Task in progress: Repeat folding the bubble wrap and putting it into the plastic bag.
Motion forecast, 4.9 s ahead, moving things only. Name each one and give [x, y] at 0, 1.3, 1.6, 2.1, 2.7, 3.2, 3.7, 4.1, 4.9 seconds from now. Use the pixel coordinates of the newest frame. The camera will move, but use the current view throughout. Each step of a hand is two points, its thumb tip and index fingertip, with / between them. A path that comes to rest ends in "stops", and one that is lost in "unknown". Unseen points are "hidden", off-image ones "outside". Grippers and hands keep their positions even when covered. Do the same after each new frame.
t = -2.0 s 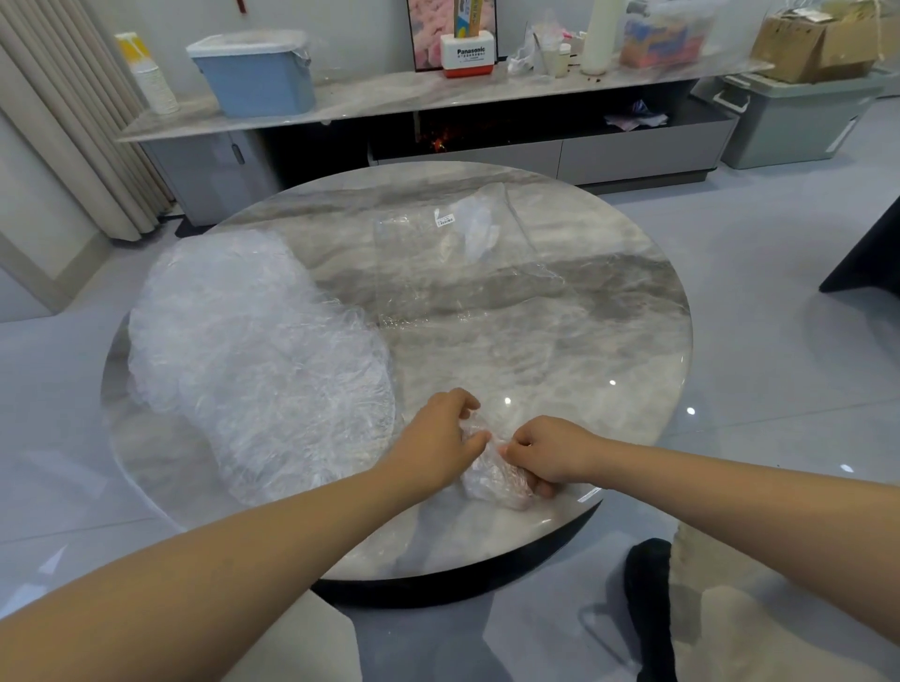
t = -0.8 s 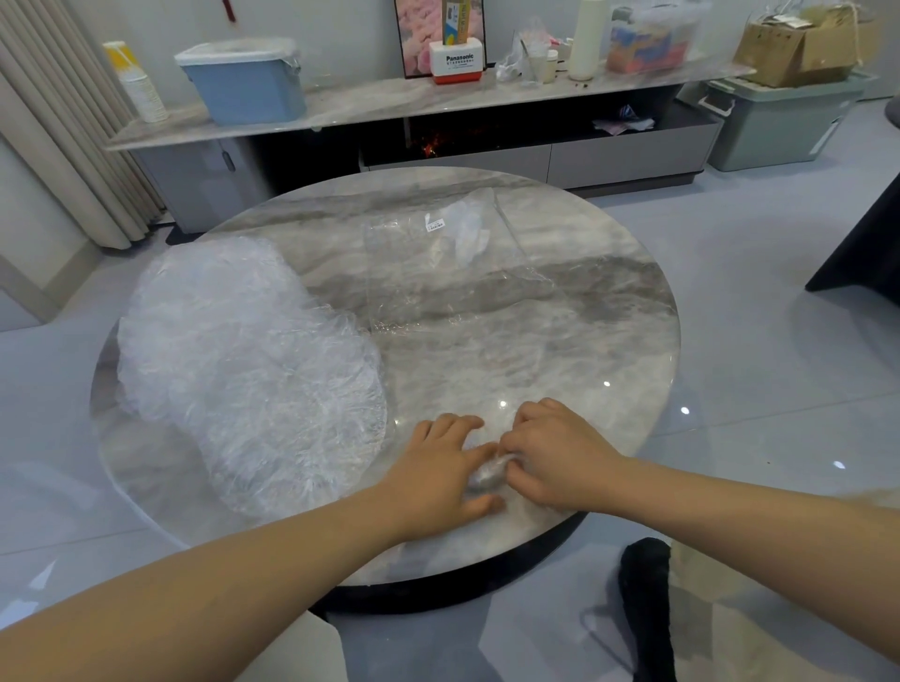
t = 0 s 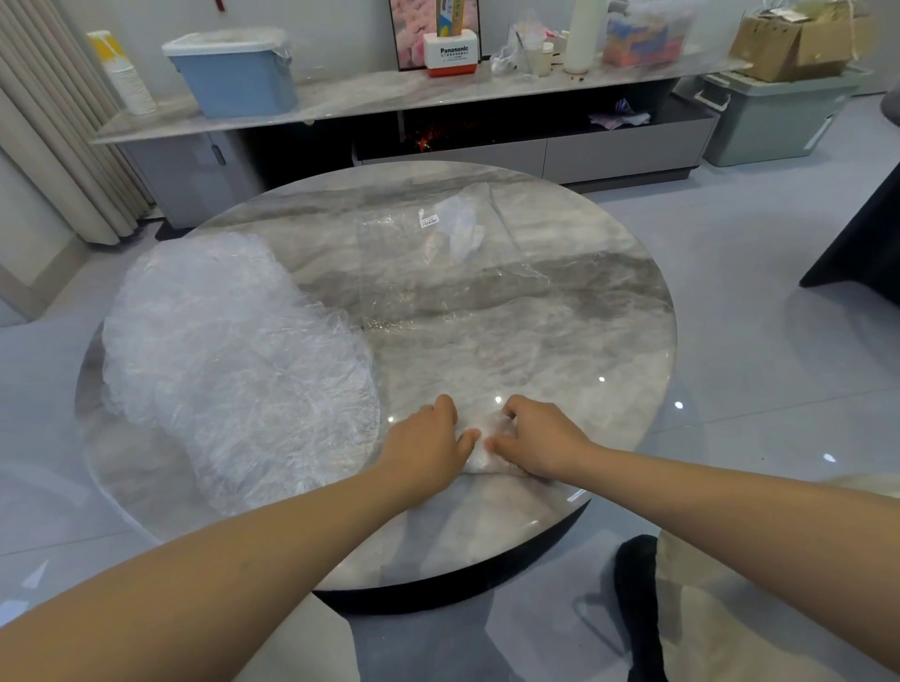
clear plastic bag with label: [439, 257] [435, 237] [435, 242] [427, 239] [426, 235] [419, 245] [414, 262] [432, 257] [449, 280]
piece of clear bubble wrap: [484, 447] [477, 308] [461, 337] [477, 332] [472, 317] [482, 274] [466, 247] [488, 278] [488, 278]
left hand: [476, 421]/[451, 413] [414, 311]/[429, 305] [420, 327]/[419, 325] [420, 323]/[417, 297] [427, 307]/[419, 269] [430, 344]/[426, 323] [431, 347]/[422, 310] [432, 337]/[424, 284] [399, 411]/[393, 377]
right hand: [486, 435]/[498, 418] [477, 286]/[496, 290] [463, 310]/[481, 303] [466, 304]/[469, 304] [461, 292]/[462, 293] [470, 250]/[486, 251] [446, 248]/[470, 235] [458, 306]/[488, 257] [469, 410]/[455, 353]

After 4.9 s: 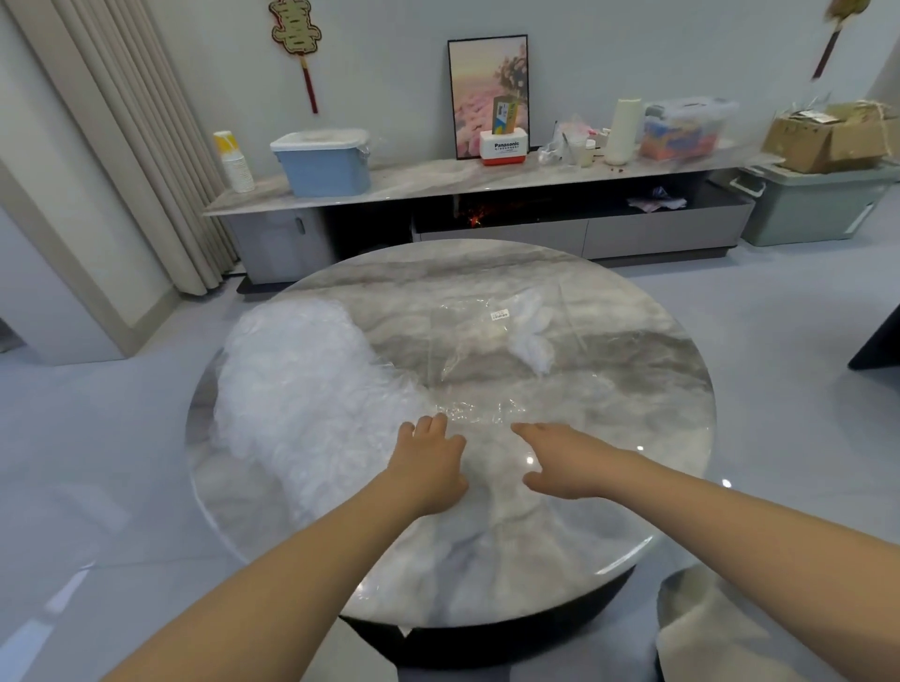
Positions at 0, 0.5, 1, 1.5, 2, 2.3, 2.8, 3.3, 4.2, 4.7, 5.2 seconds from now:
piece of clear bubble wrap: hidden [405, 466] [435, 483] [500, 548] [522, 520] [526, 505] [536, 511] [545, 529] [527, 523] [539, 548] [541, 548]
left hand: [461, 467]/[454, 435] [405, 482]/[420, 463] [468, 465]/[477, 470] [531, 580]/[525, 517] [482, 566]/[501, 531] [459, 496]/[467, 520] [480, 495]/[469, 482] [548, 578]/[561, 490] [505, 514]/[497, 550] [510, 557]/[523, 523] [535, 607]/[526, 516]
right hand: [523, 470]/[510, 418] [505, 486]/[483, 449] [488, 483]/[459, 421] [539, 529]/[549, 532] [568, 520]/[576, 544] [583, 520]/[595, 544] [607, 535]/[609, 521] [581, 563]/[586, 539] [541, 536]/[576, 544] [535, 527]/[572, 541] [532, 531]/[574, 543]

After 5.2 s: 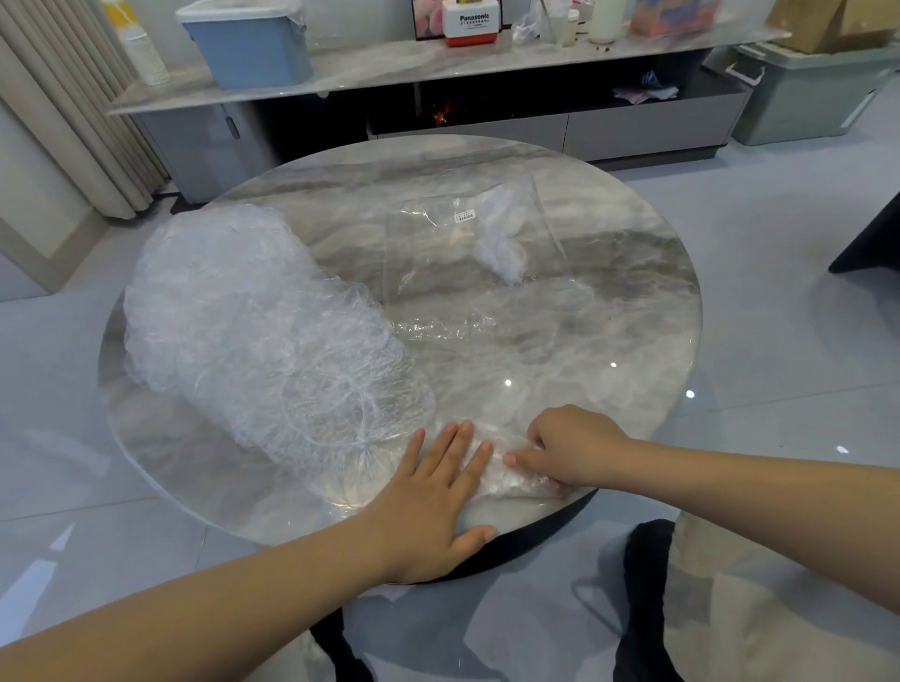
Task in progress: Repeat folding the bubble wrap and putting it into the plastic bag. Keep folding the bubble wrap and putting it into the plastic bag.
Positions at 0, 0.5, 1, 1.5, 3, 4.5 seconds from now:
clear plastic bag with label: [472, 256] [472, 256] [472, 256] [472, 256] [461, 238] [451, 253]
piece of clear bubble wrap: [509, 467] [494, 469] [489, 443] [490, 435] [491, 282] [472, 259]
left hand: [501, 529]/[493, 435] [482, 498]/[492, 430] [464, 429]/[448, 458] [471, 421]/[465, 420] [463, 315]/[448, 268] [440, 371]/[434, 350]
right hand: [499, 449]/[545, 459] [508, 508]/[496, 466] [501, 428]/[507, 424] [508, 425]/[480, 398] [498, 273]/[502, 261] [498, 359]/[495, 314]

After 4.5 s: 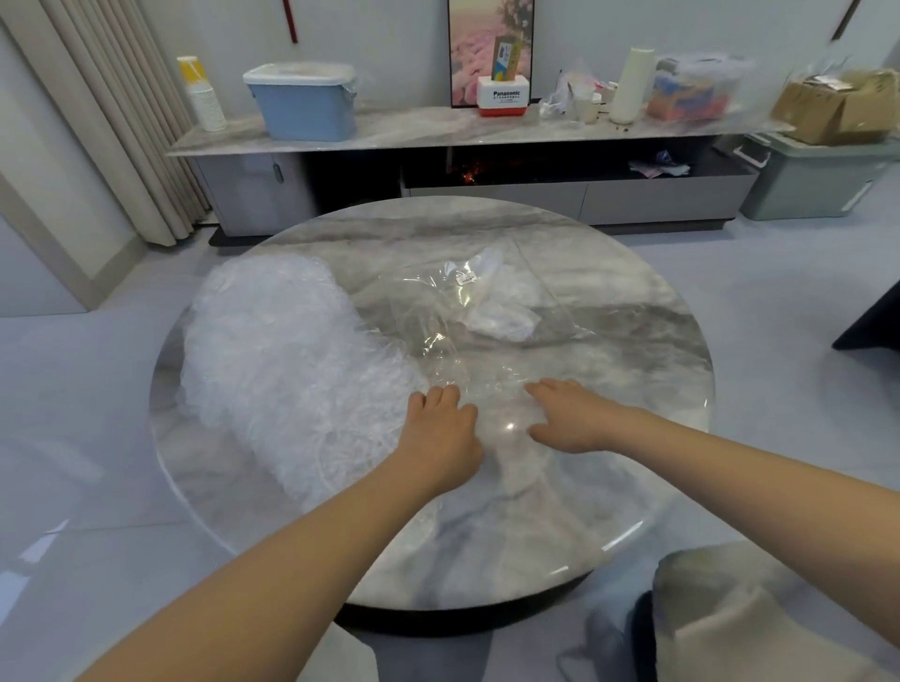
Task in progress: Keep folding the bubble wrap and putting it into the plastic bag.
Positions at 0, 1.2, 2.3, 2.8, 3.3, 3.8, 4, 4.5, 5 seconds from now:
piece of clear bubble wrap: hidden [476, 519] [489, 502] [487, 513] [495, 520] [532, 531] [535, 535] [524, 529] [505, 510]
left hand: [474, 432]/[467, 409] [504, 525]/[511, 528] [433, 490]/[423, 529] [409, 501]/[406, 503] [471, 522]/[446, 521] [516, 576]/[530, 498] [515, 590]/[534, 504] [532, 584]/[534, 522] [488, 475]/[463, 517]
right hand: [528, 424]/[525, 379] [509, 510]/[502, 498] [534, 496]/[550, 511] [533, 514]/[553, 520] [544, 522]/[504, 499] [571, 539]/[535, 527] [564, 544]/[534, 526] [534, 537]/[541, 543] [508, 514]/[543, 514]

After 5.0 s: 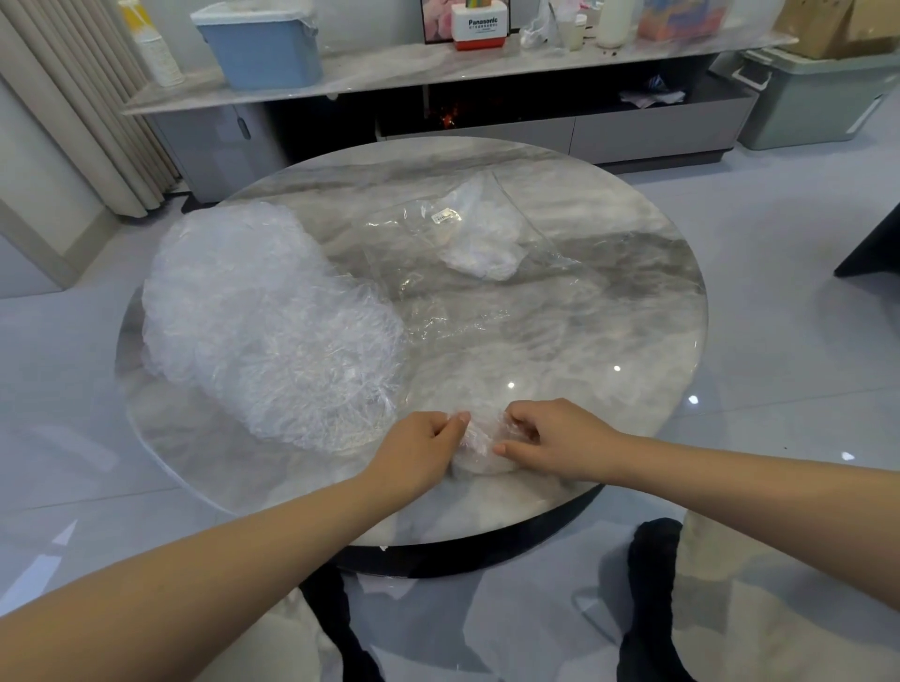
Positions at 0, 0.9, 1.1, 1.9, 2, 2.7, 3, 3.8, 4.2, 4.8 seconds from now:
clear plastic bag with label: [463, 252] [463, 252] [463, 252] [463, 252] [463, 252] [463, 252] [463, 252] [460, 237] [460, 233] [438, 221]
piece of clear bubble wrap: [485, 442] [498, 449] [490, 456] [486, 437] [491, 436] [496, 449] [484, 441] [488, 324] [505, 305] [473, 268]
left hand: [467, 408]/[442, 450] [490, 497]/[496, 424] [484, 469]/[496, 421] [448, 424]/[454, 401] [464, 437]/[476, 403] [496, 501]/[492, 425] [475, 440]/[465, 403] [450, 314]/[457, 299] [458, 307]/[437, 277] [431, 266]/[429, 270]
right hand: [489, 446]/[524, 442] [491, 419]/[499, 408] [504, 471]/[500, 452] [494, 423]/[512, 424] [492, 424]/[507, 419] [511, 458]/[492, 408] [493, 436]/[489, 423] [494, 319]/[512, 321] [509, 312]/[506, 311] [477, 278]/[482, 264]

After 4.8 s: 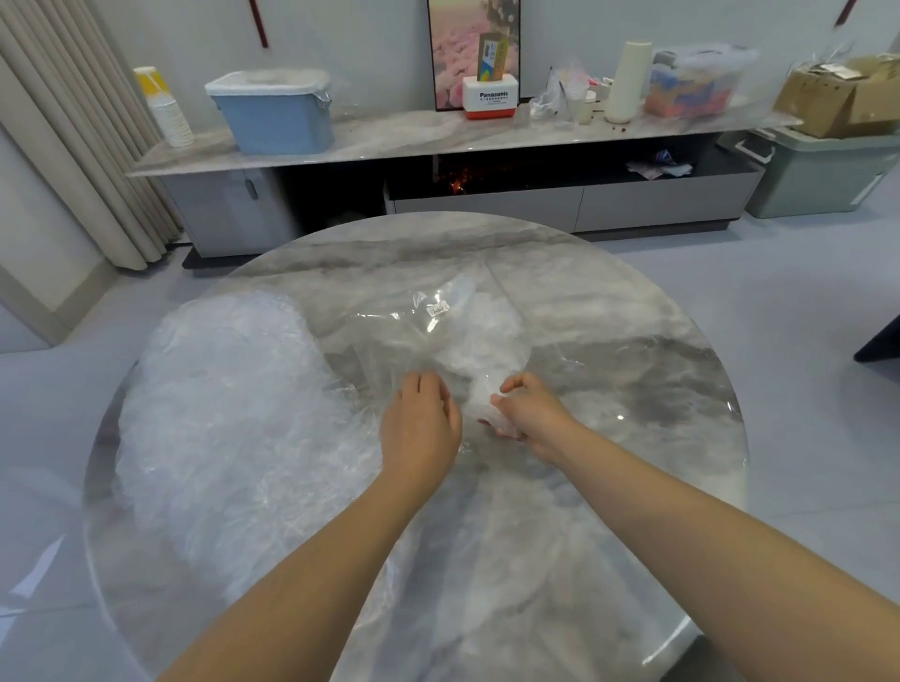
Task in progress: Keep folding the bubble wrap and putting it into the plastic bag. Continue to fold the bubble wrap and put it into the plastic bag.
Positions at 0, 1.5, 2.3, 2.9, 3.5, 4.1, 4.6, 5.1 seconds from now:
clear plastic bag with label: [453, 340] [447, 366] [443, 365] [460, 363] stops
piece of clear bubble wrap: [491, 399] [469, 331] [475, 325] [479, 336] stops
piece of clear bubble wrap: hidden hidden hidden hidden [347, 561] [402, 625] [482, 629] [491, 630]
left hand: [445, 394]/[441, 396] [424, 456]/[430, 416] [423, 476]/[426, 408] [437, 518]/[425, 477] [357, 599]/[360, 589] [450, 605]/[457, 614] outside/[498, 669] [493, 678]/outside
right hand: [493, 398]/[499, 385] [461, 369]/[476, 329] [461, 360]/[467, 322] [514, 499]/[502, 432] [532, 572]/[504, 509] [504, 633]/[463, 553] [545, 647]/[550, 644] outside/[539, 664]

